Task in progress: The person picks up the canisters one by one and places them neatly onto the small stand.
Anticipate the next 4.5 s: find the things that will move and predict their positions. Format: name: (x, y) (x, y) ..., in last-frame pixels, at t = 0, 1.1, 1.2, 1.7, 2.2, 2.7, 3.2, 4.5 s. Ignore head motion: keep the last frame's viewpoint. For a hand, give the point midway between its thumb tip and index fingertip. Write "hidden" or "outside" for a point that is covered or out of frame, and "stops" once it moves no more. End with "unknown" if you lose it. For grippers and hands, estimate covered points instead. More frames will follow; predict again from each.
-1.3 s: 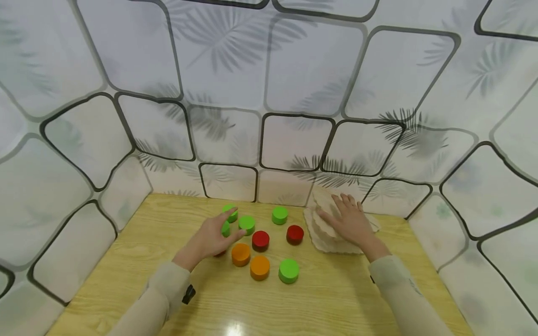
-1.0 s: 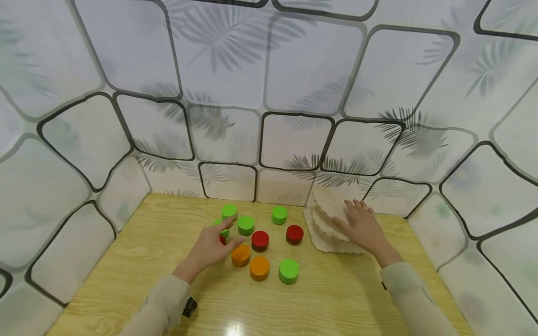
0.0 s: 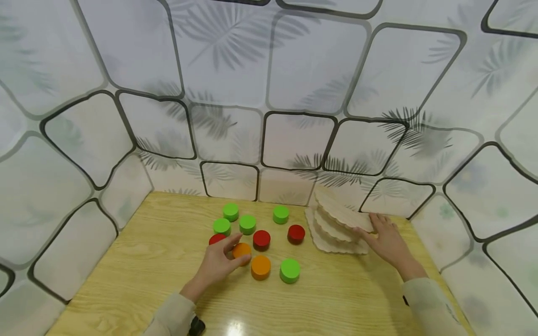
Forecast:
orange round canister: (242, 253) (242, 253) (242, 253) (242, 253) (248, 242) (268, 229) (290, 223) (335, 212)
left hand: (246, 245) (243, 250) (244, 251) (244, 250) (251, 240) (270, 228) (293, 222) (338, 211)

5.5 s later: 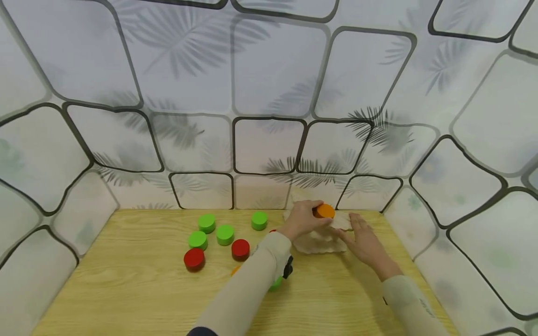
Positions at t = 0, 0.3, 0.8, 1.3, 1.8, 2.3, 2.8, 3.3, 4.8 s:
orange round canister: (325, 212) (329, 211) (335, 211) (339, 210) stops
left hand: (326, 210) (330, 209) (336, 208) (340, 208) (342, 207) (338, 206) (310, 208) (280, 221) (240, 265)

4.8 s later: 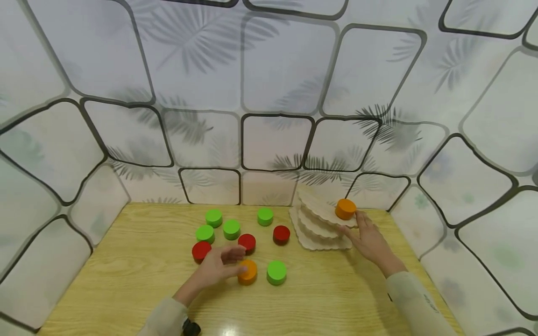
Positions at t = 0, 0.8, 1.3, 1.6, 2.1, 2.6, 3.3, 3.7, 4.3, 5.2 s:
orange round canister: (247, 272) (247, 272) (248, 272) (248, 271) (248, 270) (258, 254) (280, 233) (288, 223) (305, 213) (321, 209)
left hand: (247, 259) (247, 265) (248, 267) (248, 269) (249, 266) (259, 252) (279, 230) (289, 221) (306, 211) (322, 207)

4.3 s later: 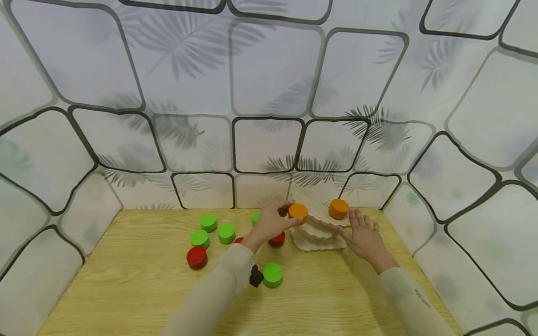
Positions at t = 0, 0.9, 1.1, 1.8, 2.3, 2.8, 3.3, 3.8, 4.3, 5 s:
orange round canister: (298, 214) (313, 210) (314, 207) (319, 206) (324, 206) stops
left hand: (299, 212) (315, 208) (315, 206) (319, 203) (325, 205) (325, 203) (323, 202) (317, 202) (298, 217) (280, 246)

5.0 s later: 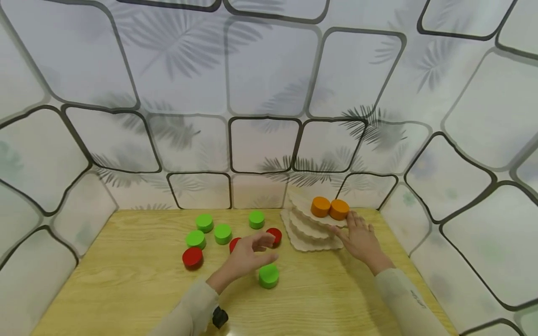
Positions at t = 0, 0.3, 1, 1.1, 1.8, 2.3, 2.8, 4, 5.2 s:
green round canister: (269, 276) (269, 276) (269, 276) (268, 275) (269, 275) (268, 275) (270, 263) (290, 218) (300, 203)
left hand: (276, 246) (274, 255) (270, 268) (270, 268) (270, 270) (270, 271) (272, 260) (291, 216) (300, 199)

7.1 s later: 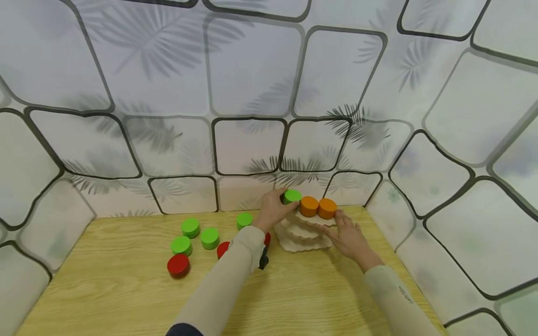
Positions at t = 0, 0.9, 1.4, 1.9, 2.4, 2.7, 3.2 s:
left hand: (293, 195) (276, 208) (269, 224) (267, 228) (264, 232) stops

